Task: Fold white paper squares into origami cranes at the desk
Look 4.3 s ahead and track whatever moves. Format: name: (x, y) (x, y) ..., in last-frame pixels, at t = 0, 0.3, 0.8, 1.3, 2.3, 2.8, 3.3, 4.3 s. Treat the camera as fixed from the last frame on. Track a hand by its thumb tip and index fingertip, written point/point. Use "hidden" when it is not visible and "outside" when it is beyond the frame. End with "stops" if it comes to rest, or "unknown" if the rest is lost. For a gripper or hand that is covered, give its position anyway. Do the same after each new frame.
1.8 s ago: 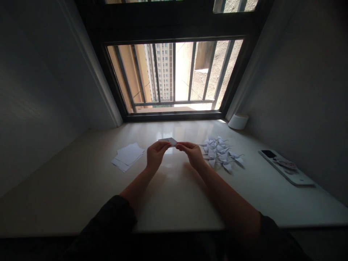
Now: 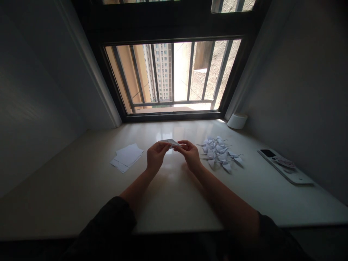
left hand: (170, 146)/(169, 145) (170, 146)/(168, 145) (169, 146)/(168, 144) (172, 148)/(167, 142) (172, 147)/(164, 137) (171, 146)/(165, 137) (169, 146)/(163, 135) (170, 146)/(171, 143)

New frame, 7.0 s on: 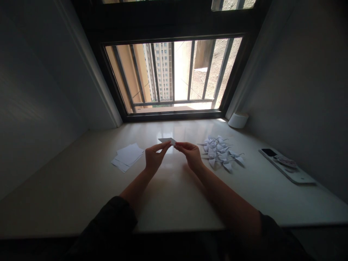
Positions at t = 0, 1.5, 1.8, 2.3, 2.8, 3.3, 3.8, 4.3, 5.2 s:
partly folded white paper crane: (169, 141) (171, 142) (170, 143) (169, 142) (171, 149) (175, 143) (174, 144) (175, 143) (177, 143)
left hand: (170, 147)/(169, 142) (170, 144)/(166, 140) (169, 144)/(165, 141) (167, 143)/(162, 142) (170, 149)/(170, 140) (171, 145)/(172, 142) stops

